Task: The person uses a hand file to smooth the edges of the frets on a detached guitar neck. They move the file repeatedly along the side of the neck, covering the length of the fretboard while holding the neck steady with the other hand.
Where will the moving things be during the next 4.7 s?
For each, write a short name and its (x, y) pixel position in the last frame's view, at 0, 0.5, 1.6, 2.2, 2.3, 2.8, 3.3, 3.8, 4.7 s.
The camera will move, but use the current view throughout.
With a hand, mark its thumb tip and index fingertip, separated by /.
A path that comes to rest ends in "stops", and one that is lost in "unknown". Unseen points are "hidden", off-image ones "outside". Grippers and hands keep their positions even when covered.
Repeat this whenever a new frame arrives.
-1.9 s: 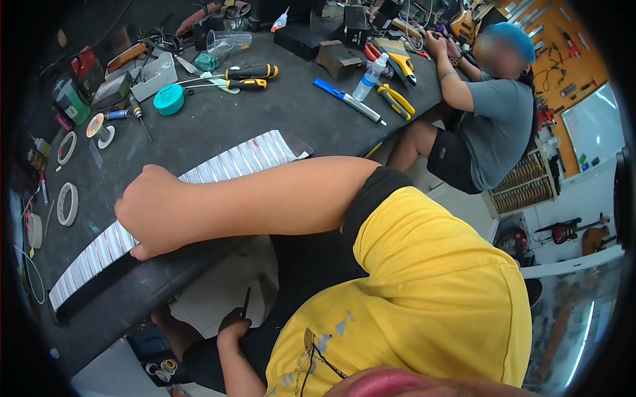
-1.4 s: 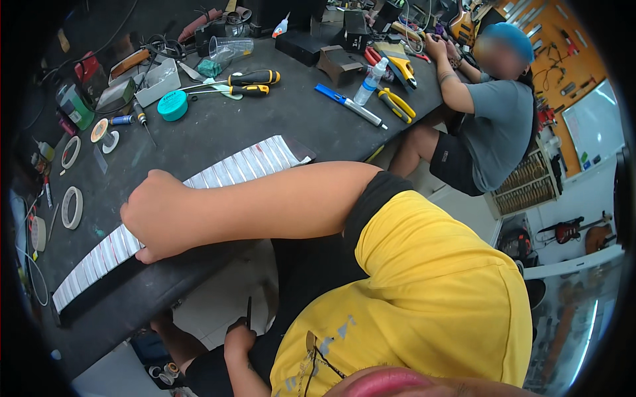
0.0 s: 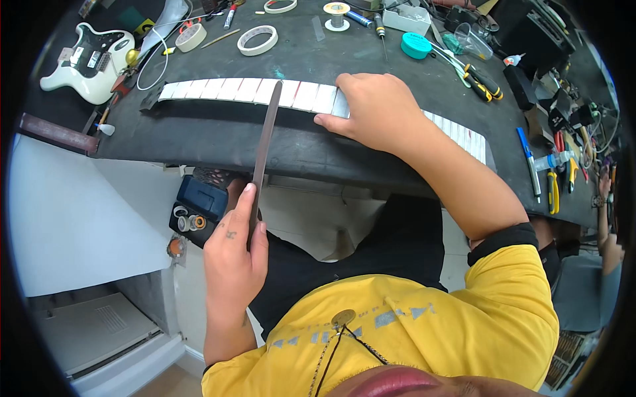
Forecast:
long metal hand file: (263, 154) (270, 159) (278, 130) (280, 99) (289, 88) (287, 88) (292, 84) (286, 96) (279, 137)
left hand: (255, 226)/(250, 185) (259, 219)/(261, 179) (261, 186)/(263, 150) (268, 138)/(268, 113) (271, 127)/(271, 106) (272, 126)/(273, 105) (275, 122)/(275, 102) (273, 126)/(276, 99) (263, 190)/(262, 157)
right hand: (321, 122)/(348, 97) (300, 121)/(335, 110) (304, 121)/(338, 113) (305, 120)/(335, 113) (302, 118)/(333, 112) (301, 118)/(336, 110) (302, 115)/(334, 111) (299, 120)/(334, 108) (306, 118)/(338, 113)

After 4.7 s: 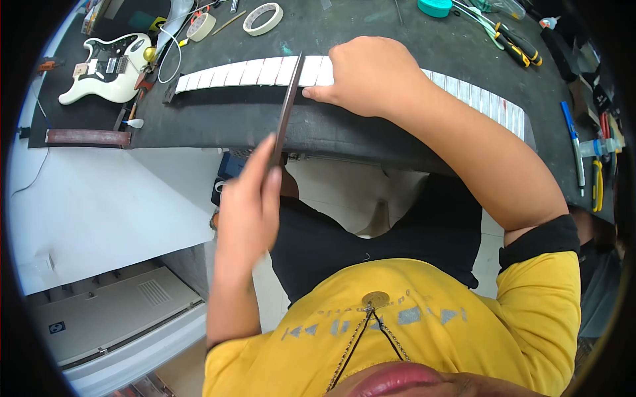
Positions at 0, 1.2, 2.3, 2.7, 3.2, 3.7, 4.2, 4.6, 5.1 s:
long metal hand file: (284, 117) (288, 65) (290, 67) (287, 67) (286, 73) (289, 77) (250, 144) (292, 120) (291, 134)
left hand: (272, 173)/(269, 138) (276, 99)/(276, 78) (277, 108)/(275, 78) (273, 104)/(273, 75) (275, 117)/(276, 88) (278, 124)/(275, 89) (254, 209)/(245, 176) (282, 175)/(278, 141) (279, 187)/(277, 153)
right hand: (313, 93)/(350, 84) (305, 97)/(345, 80) (305, 93)/(346, 77) (304, 93)/(345, 75) (309, 93)/(350, 76) (308, 95)/(350, 78) (314, 92)/(352, 81) (328, 97)/(365, 85) (329, 97)/(365, 77)

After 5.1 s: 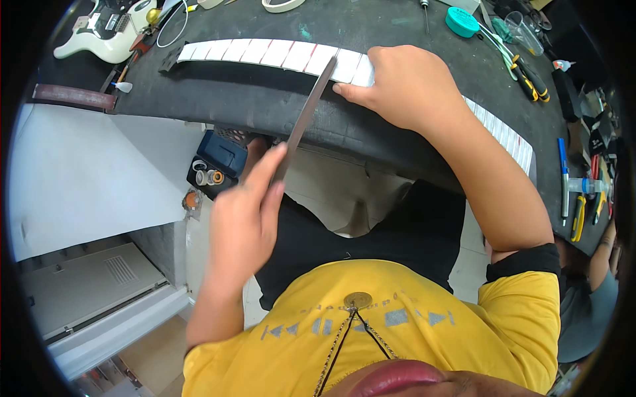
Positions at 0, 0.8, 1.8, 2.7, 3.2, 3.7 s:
long metal hand file: (304, 120) (334, 55) (334, 46) (310, 112) (293, 161) (333, 48)
left hand: (281, 174)/(285, 137) (309, 95)/(315, 65) (314, 86)/(319, 56) (287, 172)/(290, 134) (278, 226)/(274, 186) (325, 83)/(323, 56)

